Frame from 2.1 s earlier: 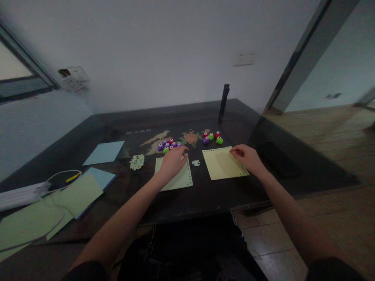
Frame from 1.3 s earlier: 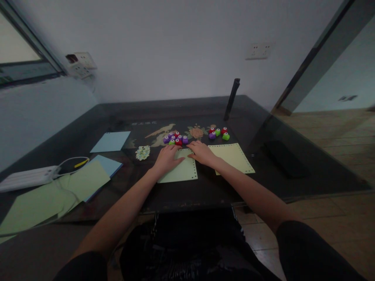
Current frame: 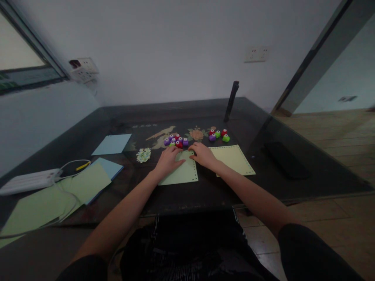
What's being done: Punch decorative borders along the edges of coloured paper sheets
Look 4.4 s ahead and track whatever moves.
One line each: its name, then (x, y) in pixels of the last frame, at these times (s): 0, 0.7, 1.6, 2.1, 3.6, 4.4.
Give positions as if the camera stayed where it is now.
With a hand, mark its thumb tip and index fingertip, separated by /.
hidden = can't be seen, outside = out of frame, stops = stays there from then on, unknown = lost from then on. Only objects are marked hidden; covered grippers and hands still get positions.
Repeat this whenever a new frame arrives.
light green paper sheet with punched edges: (179, 168) (179, 167) (180, 168) (179, 162) (211, 124) (215, 123)
purple craft punch: (186, 142) (186, 142) (186, 142) hidden (184, 143) (196, 145)
left hand: (184, 160)/(183, 151) (184, 160)/(184, 151) (184, 161)/(184, 150) (172, 146)/(170, 137) (188, 145)/(186, 141) (200, 148)/(197, 143)
right hand: (191, 157)/(189, 150) (191, 156)/(189, 150) (192, 152)/(191, 151) (195, 142)/(197, 142) (216, 140)/(216, 137) (212, 141)/(213, 140)

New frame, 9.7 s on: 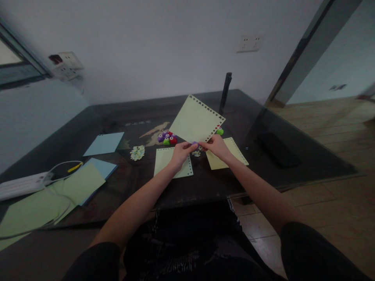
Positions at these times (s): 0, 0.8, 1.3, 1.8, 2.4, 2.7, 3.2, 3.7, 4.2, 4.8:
light green paper sheet with punched edges: (196, 121) (197, 121) (201, 117) (204, 115) (199, 119) (197, 122) (210, 112) (232, 100) (232, 100) (227, 102)
purple craft punch: (195, 144) (196, 145) (195, 145) (195, 150) (193, 151) (193, 151) (194, 147) (198, 138) (198, 131) (199, 131)
left hand: (199, 145)/(197, 148) (200, 147)/(199, 146) (199, 149)/(197, 142) (197, 155)/(200, 144) (193, 157)/(198, 147) (193, 157)/(198, 149) (196, 148)/(197, 143) (202, 138)/(201, 137) (202, 131)/(201, 131) (202, 127)/(201, 129)
right hand: (198, 143)/(199, 143) (200, 141)/(201, 143) (202, 137)/(204, 140) (202, 135)/(205, 140) (201, 138)/(201, 138) (199, 140)/(199, 139) (208, 131)/(209, 132) (224, 120)/(224, 122) stops

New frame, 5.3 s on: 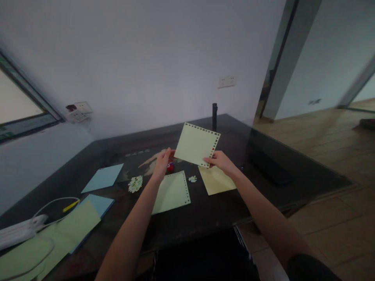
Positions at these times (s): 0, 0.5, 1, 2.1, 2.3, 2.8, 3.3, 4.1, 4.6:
light green paper sheet with punched edges: (197, 144) (186, 153) (187, 152) (219, 174) (218, 176) (217, 177) (217, 176) (213, 175) (213, 175)
left hand: (171, 148)/(176, 152) (174, 160)/(176, 163) (177, 162)/(176, 161) (207, 182)/(207, 178) (206, 183)/(205, 178) (206, 184)/(206, 179) (205, 184)/(206, 181) (179, 171)/(181, 171) (178, 179)/(179, 172)
right hand: (203, 160)/(203, 160) (201, 162)/(204, 164) (204, 157)/(206, 158) (236, 173)/(235, 167) (236, 174)/(234, 169) (235, 175)/(234, 171) (236, 176)/(234, 173) (225, 168)/(224, 169) (183, 175)/(180, 170)

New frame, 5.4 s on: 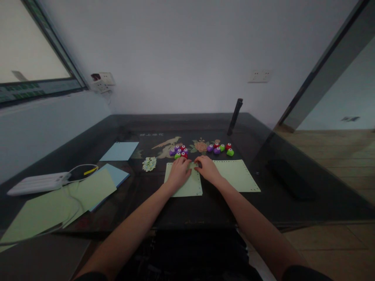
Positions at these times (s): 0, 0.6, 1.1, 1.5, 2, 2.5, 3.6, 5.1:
light green paper sheet with punched edges: (185, 180) (186, 172) (197, 154) (192, 147) (186, 143) (170, 135) (166, 136) (182, 141)
purple craft punch: (186, 151) (186, 151) (186, 151) (186, 151) (186, 151) (186, 151) (188, 150) (210, 155)
left hand: (190, 170)/(192, 163) (181, 157)/(179, 147) (190, 163)/(190, 162) (188, 158)/(187, 164) (186, 158)/(186, 160) (174, 150)/(175, 150) (174, 149)/(175, 150) (188, 159)/(188, 159)
right hand: (196, 168)/(195, 164) (195, 163)/(197, 166) (207, 149)/(206, 150) (207, 147)/(205, 151) (204, 151)/(206, 154) (206, 148)/(203, 154) (186, 152)/(186, 151) (209, 157)/(209, 151)

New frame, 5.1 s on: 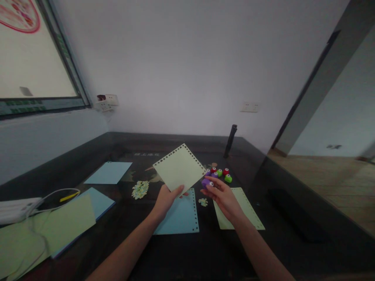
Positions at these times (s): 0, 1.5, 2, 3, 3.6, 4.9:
light green paper sheet with punched edges: (180, 169) (184, 167) (185, 169) (188, 172) stops
left hand: (184, 186)/(184, 185) (187, 189)/(186, 187) (187, 190)/(187, 189) (190, 194)/(189, 188) stops
right hand: (207, 186)/(207, 178) (208, 188)/(206, 188) (209, 188)/(208, 188) (208, 190)/(210, 188) stops

